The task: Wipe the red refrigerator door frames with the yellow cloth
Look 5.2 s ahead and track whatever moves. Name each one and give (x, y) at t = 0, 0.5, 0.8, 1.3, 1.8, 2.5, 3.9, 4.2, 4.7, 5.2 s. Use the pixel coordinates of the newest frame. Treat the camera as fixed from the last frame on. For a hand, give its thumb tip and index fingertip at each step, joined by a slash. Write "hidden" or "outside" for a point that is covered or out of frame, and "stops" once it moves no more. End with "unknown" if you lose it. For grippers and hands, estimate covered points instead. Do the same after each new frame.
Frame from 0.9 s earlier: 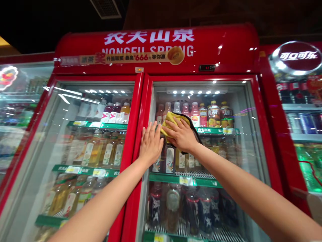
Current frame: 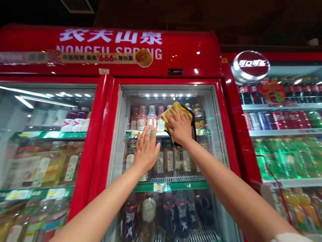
yellow cloth with black trim: (178, 120) (192, 120) (212, 117) (221, 117) (226, 129) (213, 126) (192, 139) (175, 132) (170, 135) (160, 136)
left hand: (158, 143)/(156, 128) (174, 143)/(173, 127) (179, 144)/(178, 128) (181, 145)/(182, 130) (180, 145)/(182, 130) (180, 145)/(181, 130) (152, 149)/(150, 134) (152, 150)/(150, 135) (140, 155)/(137, 138) (130, 159)/(127, 142)
right hand: (168, 124)/(166, 115) (184, 126)/(180, 117) (204, 119)/(200, 109) (217, 118)/(213, 109) (221, 129)/(217, 119) (202, 126)/(202, 115) (178, 146)/(173, 137) (161, 138)/(159, 127) (158, 139)/(155, 129) (148, 138)/(145, 129)

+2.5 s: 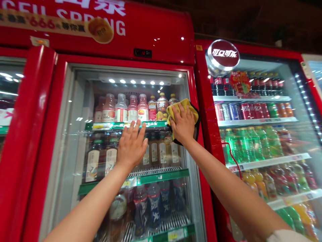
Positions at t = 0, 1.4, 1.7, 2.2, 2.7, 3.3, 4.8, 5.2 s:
yellow cloth with black trim: (182, 118) (158, 133) (140, 125) (133, 129) (120, 130) (100, 138) (56, 142) (60, 137)
left hand: (146, 139)/(146, 123) (112, 146)/(108, 129) (112, 146)/(108, 129) (96, 154)/(89, 134) (82, 159)/(74, 140) (62, 164)/(54, 141) (31, 187)/(18, 166) (24, 193)/outside
right hand: (171, 119)/(172, 107) (143, 140)/(137, 131) (122, 132)/(120, 120) (117, 134)/(114, 122) (105, 133)/(100, 122) (81, 145)/(77, 134) (41, 148)/(27, 146) (46, 148)/(29, 144)

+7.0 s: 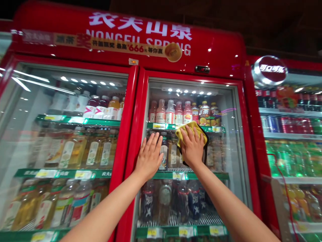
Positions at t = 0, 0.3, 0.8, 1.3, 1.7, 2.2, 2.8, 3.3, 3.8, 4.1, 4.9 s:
yellow cloth with black trim: (192, 138) (187, 138) (203, 135) (214, 136) (221, 144) (226, 143) (245, 137) (249, 138) (248, 138) (251, 166) (241, 147)
left hand: (162, 153)/(162, 137) (169, 152)/(170, 136) (179, 152)/(180, 136) (189, 151)/(189, 135) (192, 154)/(194, 139) (205, 157)/(211, 143) (219, 158)/(226, 143) (223, 162)/(231, 148) (226, 163)/(232, 148) (225, 164)/(231, 149) (211, 168)/(214, 150)
right hand: (183, 141)/(179, 130) (180, 142)/(174, 132) (195, 139)/(190, 129) (206, 138)/(202, 128) (211, 146)/(208, 135) (217, 144)/(213, 134) (239, 135)/(238, 125) (243, 136)/(243, 126) (242, 138)/(242, 126) (242, 170)/(237, 157) (230, 149)/(228, 138)

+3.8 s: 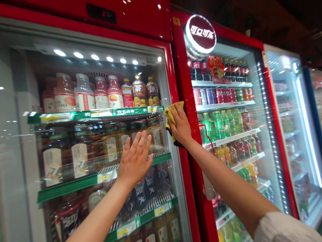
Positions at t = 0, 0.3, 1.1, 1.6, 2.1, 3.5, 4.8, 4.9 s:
yellow cloth with black trim: (176, 120) (180, 149) (169, 131) (164, 133) (152, 130) (126, 140) (62, 151) (58, 174)
left hand: (153, 154)/(152, 136) (154, 155)/(152, 138) (134, 166)/(129, 145) (121, 171)/(116, 149) (106, 168)/(100, 143) (43, 189)/(33, 159) outside outside
right hand: (171, 121)/(169, 107) (172, 156)/(166, 144) (158, 136)/(155, 123) (150, 138)/(150, 124) (137, 135)/(138, 119) (109, 149)/(107, 134) (36, 171)/(28, 149) (34, 199)/(10, 186)

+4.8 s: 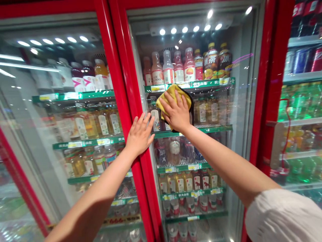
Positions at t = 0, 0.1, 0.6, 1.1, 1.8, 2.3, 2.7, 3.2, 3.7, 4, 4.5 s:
yellow cloth with black trim: (174, 104) (173, 117) (160, 120) (154, 116) (139, 95) (150, 137) (146, 122) (154, 122) (160, 109) (164, 131) (181, 126)
left hand: (153, 134)/(155, 116) (150, 135)/(153, 117) (142, 137)/(137, 118) (142, 139)/(134, 120) (133, 136)/(120, 118) (133, 151)/(123, 136) (132, 146)/(121, 132) (138, 143)/(132, 127) (144, 139)/(139, 123) (147, 140)/(144, 125) (160, 138)/(158, 123)
right hand: (163, 113)/(159, 100) (165, 127)/(156, 119) (153, 130)/(145, 122) (144, 124)/(137, 114) (130, 103)/(123, 94) (141, 150)/(134, 139) (138, 134)/(132, 121) (145, 130)/(141, 118) (150, 117)/(146, 102) (156, 138)/(148, 133) (168, 137)/(166, 125)

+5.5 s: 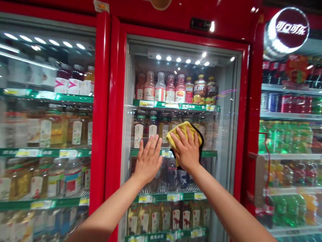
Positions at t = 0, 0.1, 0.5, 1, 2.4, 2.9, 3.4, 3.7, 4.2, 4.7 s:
yellow cloth with black trim: (185, 140) (186, 130) (196, 152) (213, 152) (239, 155) (239, 157) (237, 153) (238, 157) (237, 158) (232, 159)
left hand: (161, 155)/(162, 141) (164, 153)/(164, 138) (172, 159)/(175, 144) (182, 159)/(186, 144) (214, 157)/(225, 144) (215, 157)/(226, 145) (214, 157)/(226, 145) (213, 158)/(224, 146) (205, 162)/(210, 147) (188, 170)/(190, 154)
right hand: (173, 147)/(170, 134) (174, 135)/(172, 123) (185, 155)/(183, 142) (202, 154)/(200, 142) (232, 153)/(236, 141) (236, 157)/(240, 144) (229, 154)/(234, 141) (230, 156)/(234, 144) (228, 161)/(225, 149) (216, 161)/(218, 150)

